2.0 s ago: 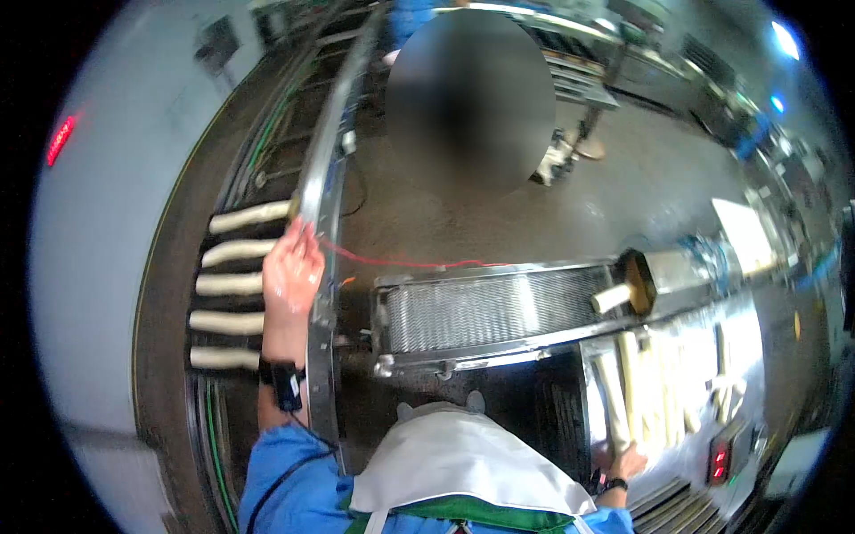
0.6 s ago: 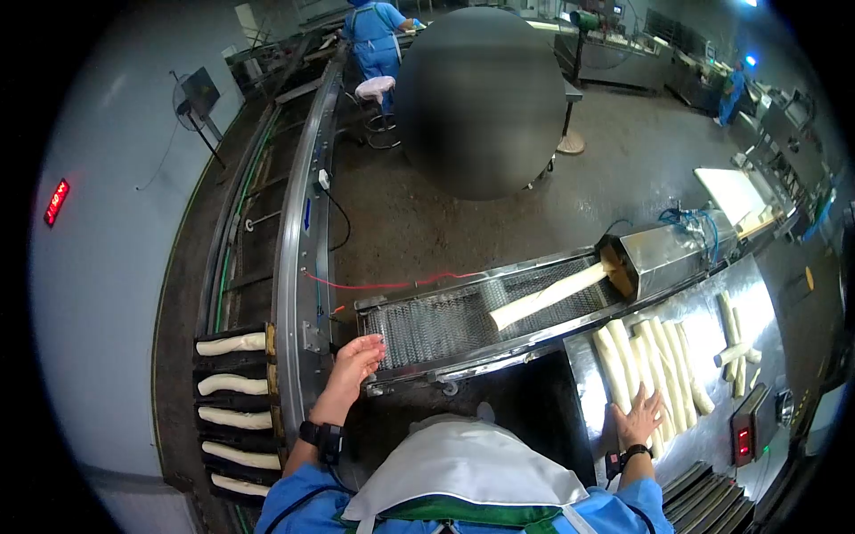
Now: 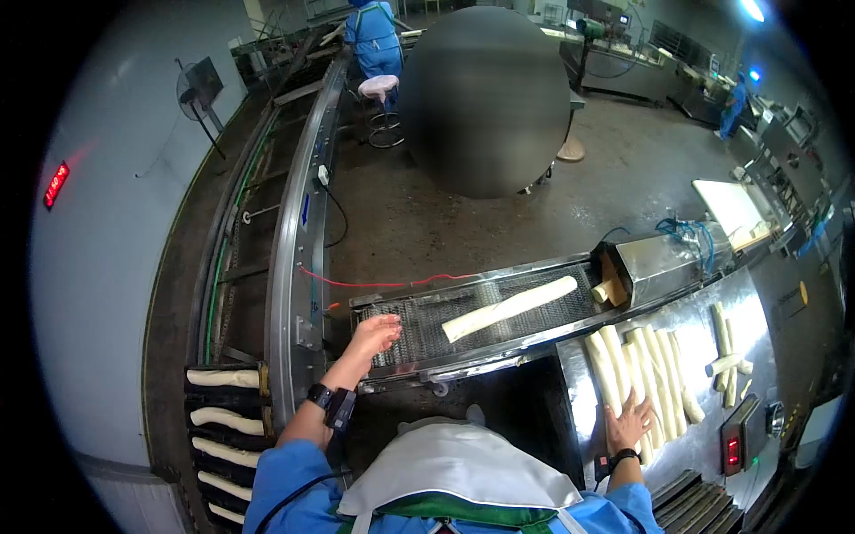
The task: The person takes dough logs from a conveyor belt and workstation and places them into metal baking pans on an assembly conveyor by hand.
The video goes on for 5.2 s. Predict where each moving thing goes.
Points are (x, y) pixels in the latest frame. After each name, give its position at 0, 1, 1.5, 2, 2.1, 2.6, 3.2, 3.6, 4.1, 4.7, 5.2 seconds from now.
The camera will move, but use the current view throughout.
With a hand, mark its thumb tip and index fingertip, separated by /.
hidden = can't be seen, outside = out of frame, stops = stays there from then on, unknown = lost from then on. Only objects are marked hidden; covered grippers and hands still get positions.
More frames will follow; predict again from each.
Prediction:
pale dough log: (509, 308) (494, 329) (390, 345) (368, 332) (372, 325) (457, 342) (674, 367) (670, 383) hidden hidden hidden
pale dough log: (601, 291) (601, 291) (601, 291) (601, 291) (601, 291) (601, 291) (490, 310) (475, 316) (311, 298) (130, 268) (282, 280)
pale dough log: hidden hidden hidden hidden hidden (588, 286) (588, 286) (588, 286) (588, 286) (588, 286) (472, 312)
left hand: (395, 327)/(397, 320) (409, 348)/(413, 328) (386, 360)/(388, 331) (366, 357)/(361, 341) (366, 352)/(360, 341) (469, 346)/(483, 343) (440, 344)/(438, 314) (431, 356)/(436, 327) (297, 292)/(314, 290) (126, 254)/(134, 246) (256, 270)/(290, 275)
right hand: (607, 411)/(637, 390) (607, 408)/(637, 389) (623, 397)/(637, 383) (619, 404)/(642, 382) (611, 408)/(639, 382) (487, 354)/(491, 319) (656, 390)/(672, 386) (598, 382)/(620, 352) (608, 382)/(623, 352) (609, 386)/(625, 347) (491, 337)/(479, 307)

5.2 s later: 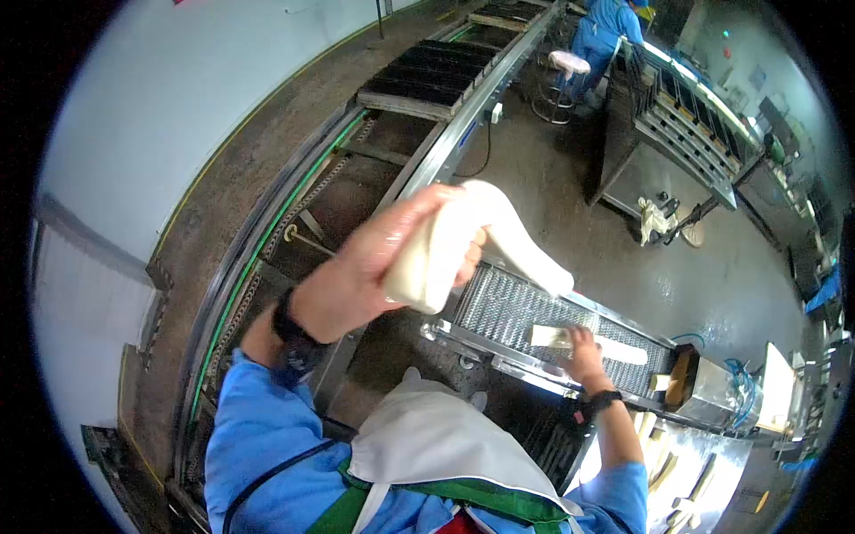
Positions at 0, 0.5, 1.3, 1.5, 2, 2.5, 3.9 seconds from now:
pale dough log: (474, 214) (397, 55) (349, 133) stops
pale dough log: (588, 344) (550, 318) (400, 90) (365, 80) (302, 169) (302, 169) (221, 192)
pale dough log: (660, 382) (660, 382) hidden hidden hidden (605, 346) (283, 167)
left hand: (449, 183)/(483, 213) (420, 39)/(413, 48) (391, 289)/(397, 290) (376, 285)/(381, 283) (351, 290)/(355, 293) (227, 86)/(237, 79) (202, 173)/(210, 171)
right hand: (562, 362)/(571, 329) (519, 339)/(522, 317) (515, 90)/(513, 88) (476, 77)/(472, 75) (553, 344)/(557, 312) (543, 352)/(553, 311) (434, 211)/(430, 193)

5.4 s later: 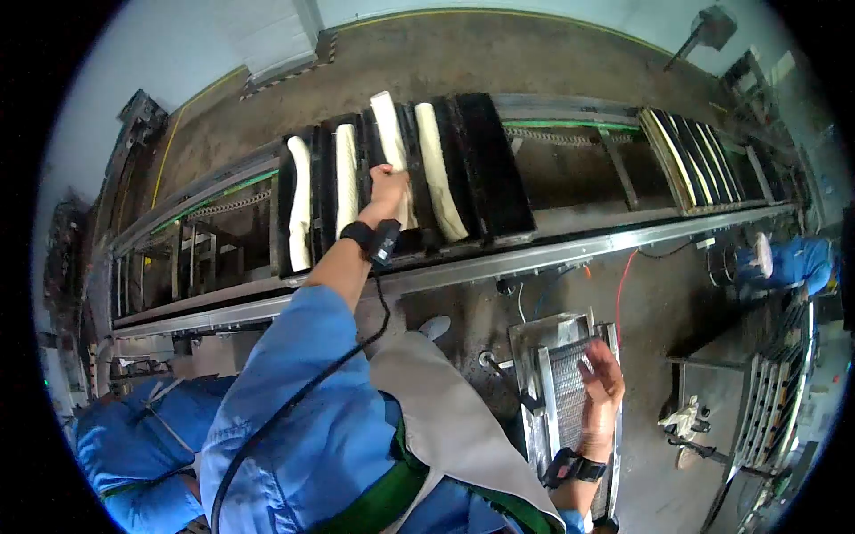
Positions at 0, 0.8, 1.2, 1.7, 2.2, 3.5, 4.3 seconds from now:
pale dough log: (393, 154) (418, 167) (451, 175) (463, 156) hidden hidden hidden
pale dough log: hidden (588, 518) (651, 368) (598, 161) (598, 210) hidden hidden
pale dough log: hidden hidden hidden hidden (627, 533) outside (639, 506)
left hand: (401, 177)/(389, 171) (469, 223)/(425, 195) (467, 199)/(456, 189) (578, 195)/(556, 164) (669, 280)/(683, 268) (609, 486)/(627, 489) (607, 445)/(626, 441)
right hand: (586, 383)/(600, 350) (588, 482)/(604, 480) (686, 444)/(706, 413) (615, 411)/(626, 381) (569, 507)/(573, 505) outside outside

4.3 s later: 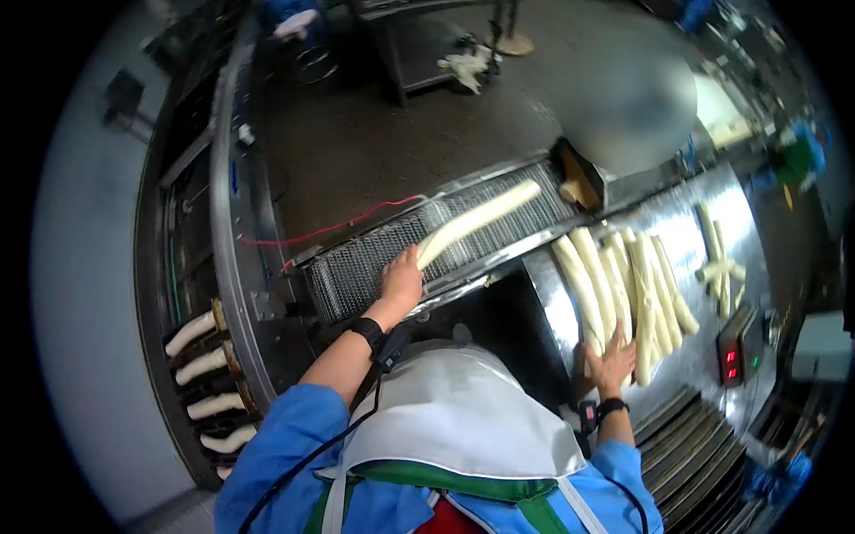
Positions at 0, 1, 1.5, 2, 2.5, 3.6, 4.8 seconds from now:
pale dough log: (474, 220) (416, 248) (385, 262) (191, 203) (178, 285) stops
bunch of pale dough logs: (597, 294) (597, 294) (590, 294) (587, 289) (369, 265) (162, 257) (186, 224)
pale dough log: (570, 191) (570, 191) (570, 191) (570, 191) (570, 191) (424, 228) (186, 185)
pale dough log: hidden hidden hidden hidden hidden (462, 195) (420, 140)
left hand: (419, 273)/(412, 246) (375, 293)/(371, 266) (355, 289)/(357, 288) (156, 213)/(172, 204) (201, 277)/(207, 265) (200, 302)/(202, 296) (201, 258)/(199, 260)
right hand: (583, 348)/(622, 321) (584, 339)/(611, 316) (575, 366)/(598, 328) (576, 352)/(595, 339) (415, 224)/(420, 217) (356, 260)/(352, 251) (406, 179)/(397, 158)

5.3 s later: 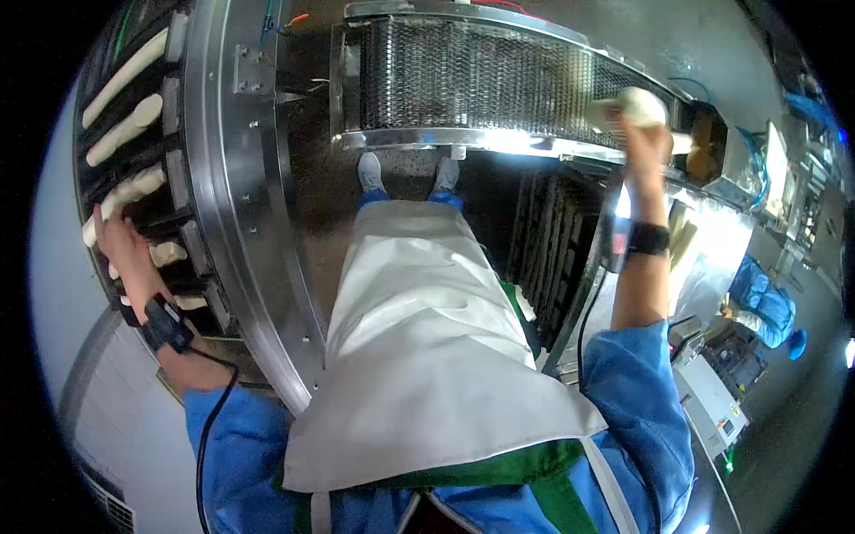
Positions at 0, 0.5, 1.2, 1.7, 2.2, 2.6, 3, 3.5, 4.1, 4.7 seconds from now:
bunch of pale dough logs: (130, 194) (150, 245) (183, 275) (176, 263) (209, 350) hidden hidden hidden hidden hidden
pale dough log: (641, 109) (660, 250) hidden hidden hidden hidden hidden hidden hidden hidden
pale dough log: (681, 143) (681, 143) (652, 145) (658, 235) (651, 244) stops
left hand: (117, 209)/(105, 210) (137, 237)/(132, 235) (173, 271)/(168, 257) (176, 280)/(167, 264) (165, 301)/(162, 288) (240, 133)/(237, 99) (241, 148)/(247, 104) (246, 157)/(245, 119) (247, 161)/(244, 117) (251, 152)/(250, 116)
right hand: (617, 117)/(624, 104) (629, 288)/(624, 286) (632, 157)/(647, 141) (619, 281)/(639, 275) (598, 214)/(641, 202) (604, 212)/(643, 198) (605, 218)/(646, 199) (605, 223)/(647, 203) (605, 222)/(645, 204) (615, 225)/(644, 219)

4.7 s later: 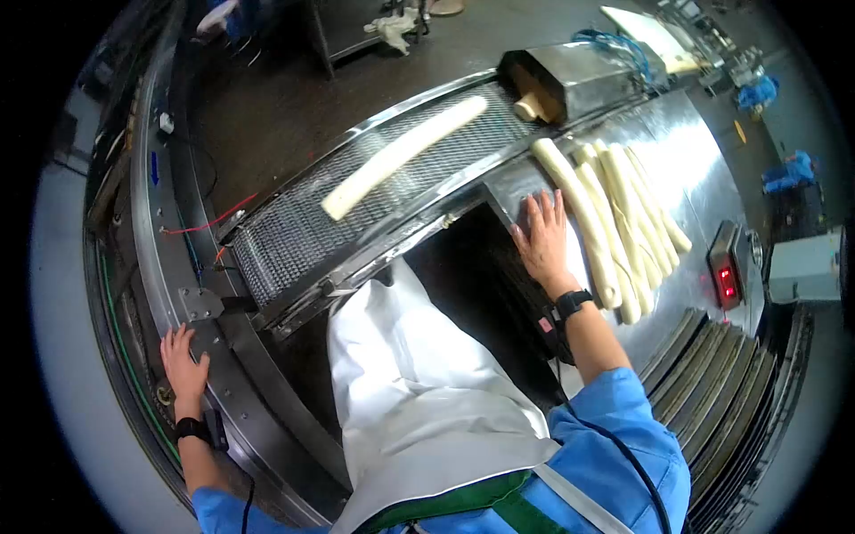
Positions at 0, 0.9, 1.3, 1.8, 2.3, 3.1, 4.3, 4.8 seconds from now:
pale dough log: (583, 220) (601, 196) (599, 212) (593, 219) stops
pale dough log: (403, 151) (354, 188) (346, 220) (306, 245) (448, 193) (592, 199) (600, 217) (600, 217)
pale dough log: (529, 107) (529, 107) (529, 107) (529, 107) (529, 107) (387, 159) (472, 180) (561, 227)
left hand: (203, 356)/(191, 331) (345, 231)/(328, 197) (303, 280)/(287, 254) (277, 284)/(280, 284) (427, 178)/(486, 210) (349, 225)/(336, 195) (424, 147)/(475, 171) (394, 187)/(400, 180)
right hand: (519, 229)/(533, 195) (618, 226)/(612, 196) (605, 248)/(641, 209) (592, 238)/(614, 208) (497, 229)/(505, 194) (558, 178)/(566, 154) (500, 213)/(513, 189) (546, 211)/(554, 177)

